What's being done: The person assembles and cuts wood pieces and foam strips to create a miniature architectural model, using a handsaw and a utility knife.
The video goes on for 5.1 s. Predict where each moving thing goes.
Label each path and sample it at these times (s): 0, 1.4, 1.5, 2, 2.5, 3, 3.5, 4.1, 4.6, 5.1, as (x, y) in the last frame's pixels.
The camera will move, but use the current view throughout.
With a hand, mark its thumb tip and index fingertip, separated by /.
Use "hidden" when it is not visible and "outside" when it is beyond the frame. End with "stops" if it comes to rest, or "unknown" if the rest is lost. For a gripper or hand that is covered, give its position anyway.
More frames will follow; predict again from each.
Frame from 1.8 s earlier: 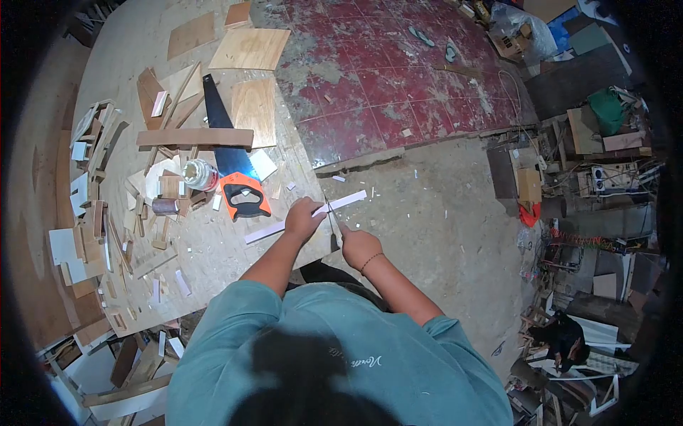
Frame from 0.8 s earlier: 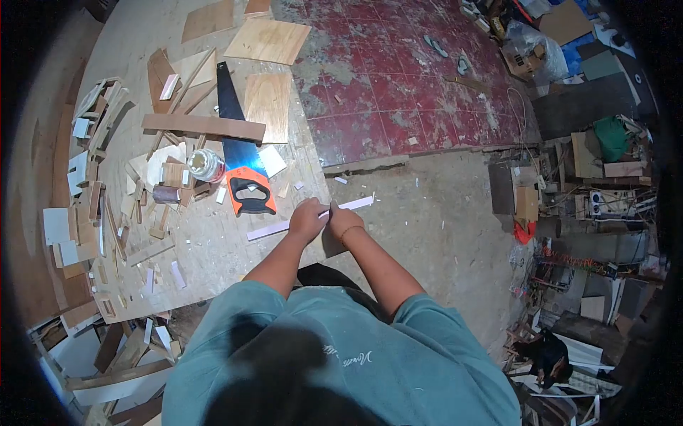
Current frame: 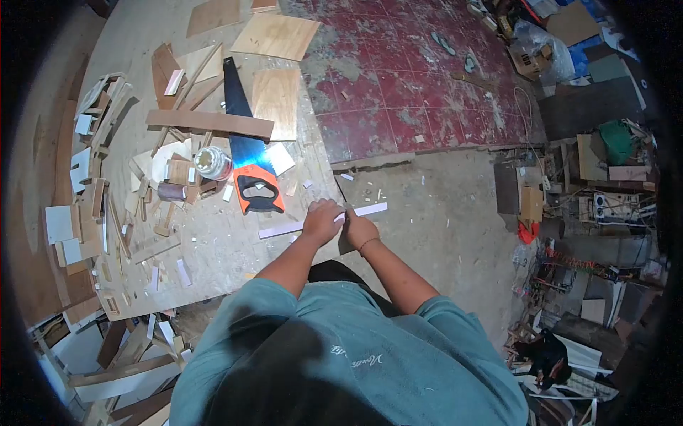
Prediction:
black-handled knife: (345, 198) (352, 235) (352, 235) (356, 229) (353, 224) (352, 233) (352, 224) (347, 220) (343, 207) (356, 229)
right hand: (348, 222)/(349, 207) (356, 261)/(359, 240) (356, 262)/(359, 240) (365, 256)/(362, 240) (364, 253)/(359, 236) (359, 255)/(357, 239) (360, 246)/(355, 232) (349, 236)/(349, 224) (347, 228)/(346, 216) (370, 254)/(365, 240)

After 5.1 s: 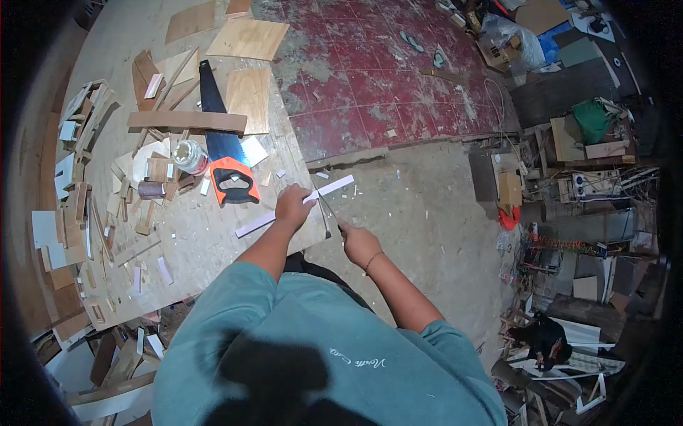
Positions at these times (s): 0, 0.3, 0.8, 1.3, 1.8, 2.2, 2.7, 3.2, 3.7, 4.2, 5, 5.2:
long lilac foam strip: (279, 214) (278, 214) (277, 215) (278, 214) (278, 213) (278, 214) (276, 214) (240, 230) (213, 244) (216, 247) (227, 251) (222, 252)
black-handled knife: (330, 210) (316, 193) (322, 205) (327, 206) (322, 204) (322, 205) (355, 222) (273, 201) stops
left hand: (315, 203)/(310, 196) (315, 203)/(310, 196) (315, 203)/(309, 196) (314, 202)/(310, 196) (315, 203)/(310, 195) (315, 202)/(310, 196) (313, 201)/(309, 191) (248, 231)/(242, 219) (257, 251)/(250, 235) (259, 253)/(249, 236) stops
right hand: (346, 234)/(339, 221) (324, 210)/(320, 203) (329, 213)/(326, 209) (335, 220)/(332, 217) (327, 214)/(324, 210) (330, 219)/(328, 215) (358, 261)/(366, 244) (323, 227)/(325, 208) (339, 265)/(343, 263) (325, 239)/(326, 236) (308, 204)/(307, 199) (306, 198)/(306, 194)

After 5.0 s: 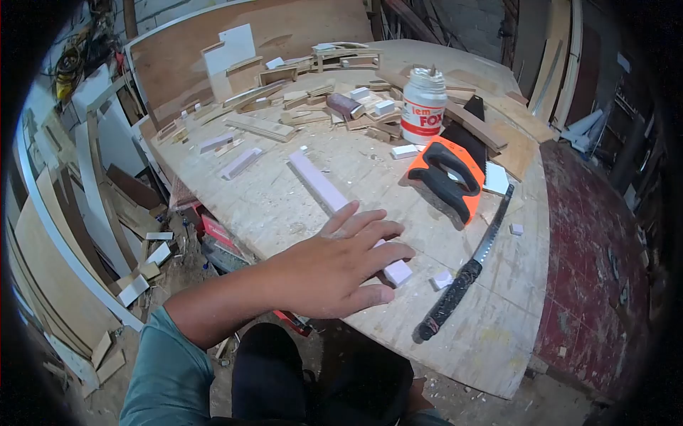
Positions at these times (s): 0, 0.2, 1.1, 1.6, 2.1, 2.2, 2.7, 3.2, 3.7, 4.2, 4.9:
long lilac foam strip: (344, 211) (336, 205) outside hidden outside outside outside outside outside outside outside
short lilac foam piece: hidden hidden (636, 286) hidden hidden outside outside outside outside outside outside
left hand: (389, 296)/(406, 250) (389, 297)/(405, 248) outside unknown
right hand: (438, 358)/(440, 353) (447, 349)/(450, 345) (635, 307)/(624, 303) unknown

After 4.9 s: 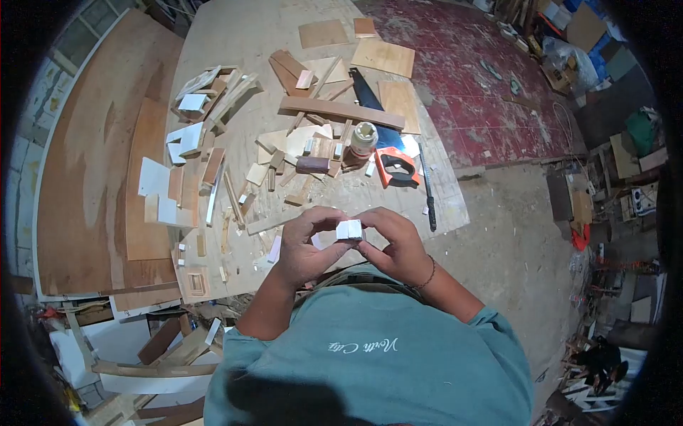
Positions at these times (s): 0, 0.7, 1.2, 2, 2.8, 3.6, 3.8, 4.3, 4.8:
long lilac foam strip: (343, 231) (424, 210) (457, 201) (456, 198) (437, 194) (443, 202) (449, 202) (446, 194) (415, 198)
short lilac foam piece: (355, 230) (444, 209) (474, 200) (473, 196) (455, 191) (458, 192) (463, 193) (459, 186) (425, 185)
left hand: (349, 245)/(341, 214) (439, 225)/(437, 189) (475, 212)/(476, 190) (471, 208)/(473, 186) (453, 197)/(450, 173) (456, 192)/(449, 169) (463, 195)/(455, 171) (471, 202)/(459, 170) (433, 196)/(420, 172)
right hand: (358, 244)/(354, 221) (445, 223)/(446, 202) (475, 213)/(477, 193) (473, 208)/(475, 186) (455, 217)/(456, 198) (467, 200)/(451, 220) (471, 200)/(454, 219) (467, 204)/(455, 205) (438, 218)/(439, 190)

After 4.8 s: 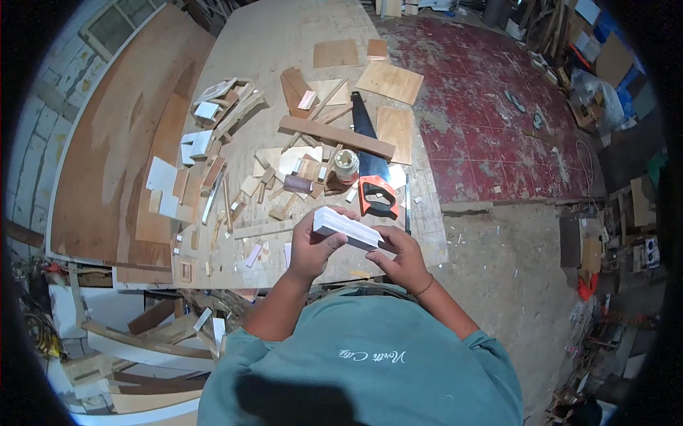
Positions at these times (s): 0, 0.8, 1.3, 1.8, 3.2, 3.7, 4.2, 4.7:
long lilac foam strip: (347, 234) (297, 241) (291, 222) (303, 232) (270, 153) stops
black-handled knife: (408, 210) (408, 210) (408, 210) (408, 210) (408, 210) (408, 210) (415, 212) (398, 194)
short lilac foam piece: (350, 225) (270, 236) (255, 209) (255, 190) (264, 234) (285, 253) (321, 235) (341, 237)
left hand: (346, 237)/(343, 212) (260, 235)/(263, 228) (252, 204)/(257, 203) (248, 186)/(257, 189) (265, 232)/(281, 235) (285, 251)/(297, 257) (315, 242)/(332, 234) (337, 240)/(351, 237)
right hand: (367, 257)/(373, 230) (288, 254)/(292, 240) (271, 230)/(270, 210) (264, 199)/(263, 185) (268, 226)/(264, 210) (312, 244)/(314, 229) (416, 236)/(421, 232) (408, 210)/(411, 212)

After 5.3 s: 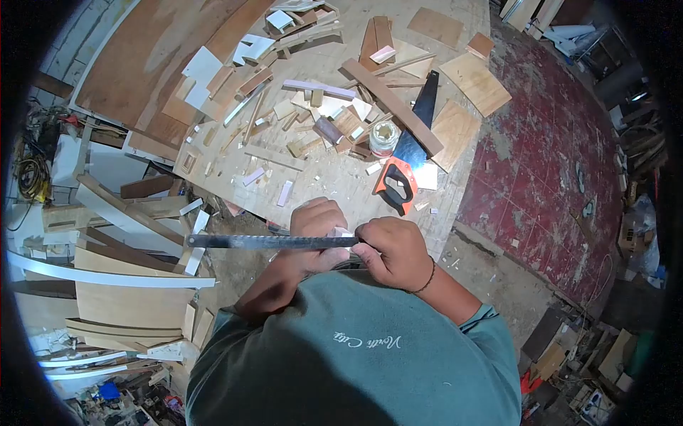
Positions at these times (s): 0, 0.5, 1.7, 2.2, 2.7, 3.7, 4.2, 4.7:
black-handled knife: (304, 242) (302, 236) (350, 202) (328, 182) (333, 189) stops
short lilac foam piece: (341, 234) (339, 226) (246, 249) (209, 219) (200, 193) (212, 145) (200, 155) (193, 177)
short lilac foam piece: (285, 193) (285, 193) (285, 193) (285, 193) (274, 181) (219, 148) (209, 157) (202, 178)
left hand: (354, 253)/(339, 233) (349, 240)/(333, 226) (245, 241)/(256, 248) (204, 204)/(214, 219) (202, 189)/(208, 187) (207, 146)/(213, 135) (202, 160)/(203, 147) (196, 176)/(200, 164)
right hand: (354, 250)/(364, 242) (351, 245)/(361, 237) (360, 225)/(369, 220) (322, 208)/(331, 195) (269, 190)/(280, 186) (208, 159)/(216, 147) (203, 170)/(207, 149) (198, 188)/(198, 169)

